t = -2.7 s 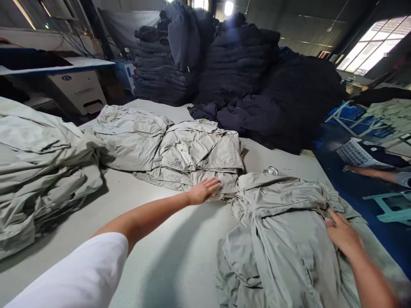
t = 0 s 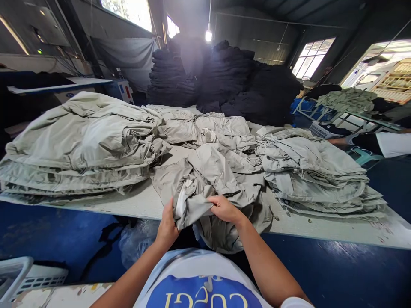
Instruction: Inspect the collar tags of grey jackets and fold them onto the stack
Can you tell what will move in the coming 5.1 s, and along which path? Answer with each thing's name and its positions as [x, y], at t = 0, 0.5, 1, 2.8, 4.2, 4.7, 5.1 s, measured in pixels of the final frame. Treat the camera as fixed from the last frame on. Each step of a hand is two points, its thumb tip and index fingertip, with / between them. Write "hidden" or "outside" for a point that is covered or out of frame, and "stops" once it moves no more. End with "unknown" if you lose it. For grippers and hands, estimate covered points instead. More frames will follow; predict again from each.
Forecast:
grey hooded zip jacket: [205, 184] [202, 199] [212, 196] [221, 179] [271, 198] [219, 203] [220, 187]
grey hooded zip jacket: [247, 192] [232, 237] stops
left hand: [181, 218]/[173, 199] [177, 221]/[182, 215] [150, 198]/[150, 187] [189, 172]/[181, 151] [217, 208]/[217, 203] [203, 223]/[200, 196] [156, 171]/[154, 164]
right hand: [211, 204]/[209, 209] [216, 204]/[220, 187] [266, 173]/[266, 168] [253, 173]/[264, 160] unknown

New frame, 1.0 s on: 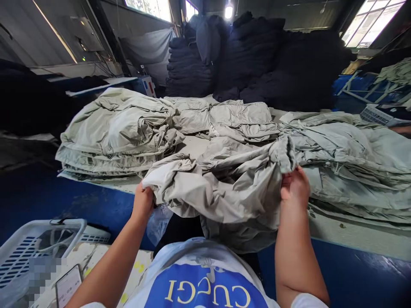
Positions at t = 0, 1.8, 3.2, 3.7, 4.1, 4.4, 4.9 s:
grey hooded zip jacket: [218, 187] [230, 170] [285, 194] [226, 195] [225, 177] [220, 185] [220, 190]
left hand: [158, 183]/[160, 174] [195, 160]/[189, 140] [223, 199]/[225, 195] [209, 213]/[209, 186] [165, 158]/[163, 152] [173, 165]/[176, 151] [200, 192]/[201, 194]
right hand: [285, 167]/[287, 160] [268, 165]/[283, 150] unknown

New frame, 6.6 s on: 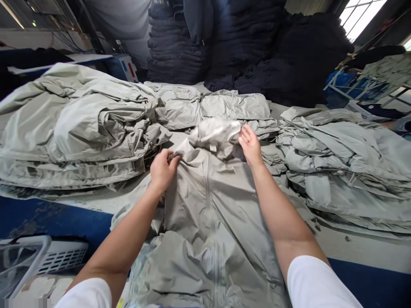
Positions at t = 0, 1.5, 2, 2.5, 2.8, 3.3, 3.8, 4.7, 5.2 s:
grey hooded zip jacket: [212, 214] [211, 183] [210, 179] [209, 178] [210, 179] [210, 183] [209, 178] [210, 184] [210, 189]
left hand: [178, 156]/[174, 152] [200, 151]/[202, 151] [205, 151]/[206, 152] [207, 150]/[203, 151] [208, 152]/[205, 152] [207, 158]/[208, 153] [210, 153]/[208, 159] [207, 156]/[207, 152] [209, 154]/[209, 147]
right hand: [234, 137]/[238, 126] [209, 153]/[213, 155] [210, 151]/[209, 151] [208, 150]/[212, 156] [210, 151]/[211, 155] [212, 149]/[212, 153] [212, 148]/[211, 152] [216, 150]/[215, 152] [216, 150]/[216, 151]

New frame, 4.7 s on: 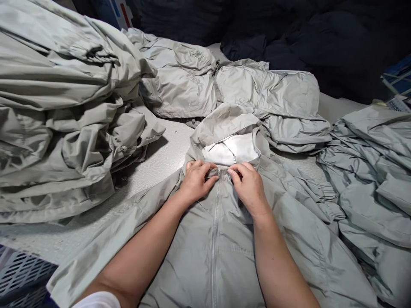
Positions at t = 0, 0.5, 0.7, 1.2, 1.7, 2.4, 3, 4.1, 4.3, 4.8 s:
grey hooded zip jacket: [216, 231] [214, 226] [211, 234] [219, 264] outside outside outside [207, 280] [209, 272] outside
left hand: [215, 175]/[215, 167] [218, 169]/[219, 156] [219, 167]/[220, 156] [230, 287]/[241, 245] outside/[213, 289] [191, 263]/[192, 237] outside [197, 290]/[200, 247] [167, 259]/[170, 225] [102, 235]/[87, 254]
right hand: [230, 169]/[228, 172] [230, 162]/[228, 163] [230, 165]/[229, 160] outside/[378, 294] unknown

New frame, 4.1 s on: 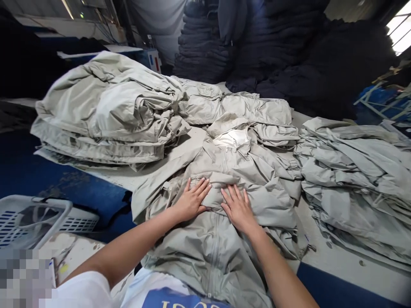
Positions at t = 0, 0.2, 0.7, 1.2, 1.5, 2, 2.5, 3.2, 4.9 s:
grey hooded zip jacket: [217, 205] [218, 203] [216, 205] [224, 203] [226, 201] [226, 204] [223, 200] [220, 198] [247, 148]
left hand: [211, 209]/[213, 187] [195, 188]/[197, 173] [176, 157]/[171, 162] [210, 145]/[203, 149] [209, 140]/[206, 144] [177, 146]/[172, 145] [200, 189]/[199, 174] [189, 182]/[177, 167] [201, 151]/[207, 154]
right hand: [224, 202]/[222, 188] [225, 205]/[222, 191] [207, 203]/[201, 189] [192, 184]/[192, 174] [169, 213]/[166, 197] [275, 214]/[264, 201] [252, 192]/[265, 182] [261, 196]/[261, 192] unknown

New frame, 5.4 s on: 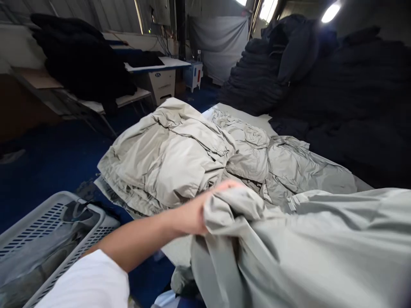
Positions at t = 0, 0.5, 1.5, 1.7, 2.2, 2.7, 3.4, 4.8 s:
grey hooded zip jacket: [302, 252] [187, 143] [183, 153] stops
grey hooded zip jacket: outside outside outside outside [305, 304] hidden outside outside
left hand: [249, 258]/[253, 211] [179, 82]/[170, 57] unknown

